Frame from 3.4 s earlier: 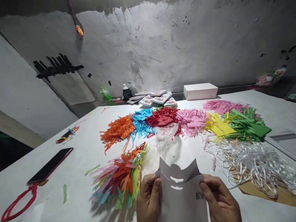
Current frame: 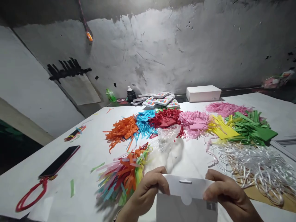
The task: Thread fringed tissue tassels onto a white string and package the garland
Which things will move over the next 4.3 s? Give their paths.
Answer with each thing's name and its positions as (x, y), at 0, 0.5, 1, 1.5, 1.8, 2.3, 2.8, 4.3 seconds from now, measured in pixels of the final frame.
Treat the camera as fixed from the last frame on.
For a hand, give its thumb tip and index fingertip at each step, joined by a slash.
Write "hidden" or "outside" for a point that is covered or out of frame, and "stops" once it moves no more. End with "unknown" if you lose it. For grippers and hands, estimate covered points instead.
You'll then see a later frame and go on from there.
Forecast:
white printed garland box: (186, 205) (186, 216) (187, 217) (188, 218) (190, 219) (191, 221) (189, 217) (189, 217)
left hand: (164, 183)/(170, 196) (170, 191)/(175, 197) (171, 192)/(180, 179) (175, 193)/(180, 172) (176, 193)/(180, 171) (177, 196)/(181, 174) (168, 175)/(174, 169) (170, 179)/(171, 183)
right hand: (215, 193)/(206, 202) (192, 210)/(183, 184) (193, 189)/(181, 182) (192, 183)/(180, 180) (194, 183)/(187, 186) (189, 189)/(201, 194) (201, 183)/(196, 191) (211, 184)/(202, 195)

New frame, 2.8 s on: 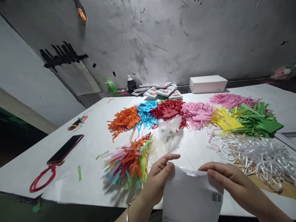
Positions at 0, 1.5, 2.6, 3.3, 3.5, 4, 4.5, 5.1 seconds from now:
white printed garland box: (192, 201) (192, 201) (192, 156) stops
brown paper sheet: (257, 176) (257, 176) (272, 177) (243, 157) (236, 158) (237, 158) (233, 156) (231, 156)
left hand: (173, 163)/(178, 158) (176, 168)/(175, 171) unknown
right hand: (206, 172)/(200, 179) (217, 173)/(205, 182) (245, 190)/(234, 184) (253, 189)/(240, 178) (248, 187)/(243, 179) (250, 183)/(249, 177) (251, 181)/(246, 182) (279, 203)/(276, 203)

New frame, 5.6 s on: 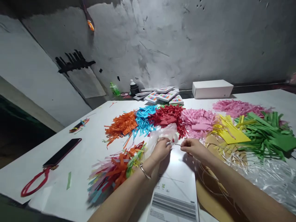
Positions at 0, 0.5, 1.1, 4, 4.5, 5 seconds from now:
white printed garland box: (176, 184) (176, 180) (177, 181) (96, 174) (109, 164) (111, 160)
multicolored tassel garland bundle: (118, 173) (118, 173) (118, 173) (129, 193) (133, 190) (138, 187)
left hand: (171, 144)/(173, 141) (169, 147)/(173, 144) (173, 152)/(177, 154) (50, 173)/(47, 171) (117, 185)/(111, 163) (118, 173)/(124, 164)
right hand: (178, 146)/(179, 147) (175, 147)/(176, 147) (174, 149)/(176, 146) (121, 200)/(117, 199) unknown

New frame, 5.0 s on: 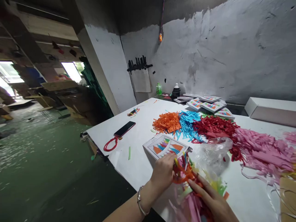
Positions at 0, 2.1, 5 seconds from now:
white printed garland box: (166, 150) (223, 198) outside
left hand: (173, 165)/(178, 159) (198, 202)/(199, 191) (215, 186)/(210, 194)

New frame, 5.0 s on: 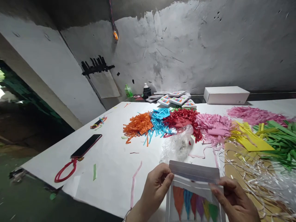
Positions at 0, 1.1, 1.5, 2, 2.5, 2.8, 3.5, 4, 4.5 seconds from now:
white printed garland box: (194, 202) (200, 217) (200, 218) (201, 219) (203, 219) (202, 221) (202, 220) outside outside
left hand: (172, 174)/(171, 183) (186, 180)/(181, 188) (189, 186)/(189, 192) (193, 189)/(190, 182) (196, 191)/(193, 182) (190, 182)/(197, 186) (187, 180)/(189, 187) (190, 183)/(191, 190) (186, 181)/(186, 189)
right hand: (213, 191)/(217, 186) (209, 192)/(209, 189) (207, 186)/(203, 181) (222, 194)/(206, 182) (214, 194)/(198, 179) (204, 193)/(190, 176) (212, 193)/(196, 176) (221, 198)/(207, 190) (228, 197)/(213, 187)

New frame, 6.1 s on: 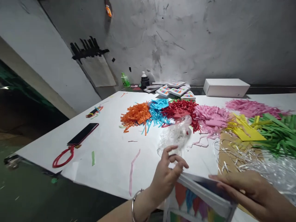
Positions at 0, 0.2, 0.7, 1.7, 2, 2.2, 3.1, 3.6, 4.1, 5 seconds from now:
white printed garland box: (197, 208) (190, 195) (199, 195) (192, 198) (190, 193) (191, 196) (180, 189) (177, 165) (178, 162) (178, 162)
pile of white strings: (275, 176) (275, 176) (275, 176) (275, 176) (275, 176) (275, 176) (275, 176) (275, 176) outside outside
left hand: (183, 158)/(177, 147) (184, 139)/(180, 135) (201, 169)/(207, 167) (188, 157)/(190, 159) (187, 154)/(189, 157) (189, 159)/(190, 161) (208, 162)/(203, 164) (202, 149)/(197, 151) (231, 195)/(236, 200) (244, 191)/(243, 208)
right hand: (218, 185)/(207, 183) (214, 161)/(200, 165) (212, 162)/(197, 166) (211, 170)/(205, 165) (211, 170)/(205, 160) (208, 173)/(203, 166) (182, 196)/(184, 169) (234, 194)/(226, 180) (277, 186)/(270, 183) (269, 207)/(256, 198)

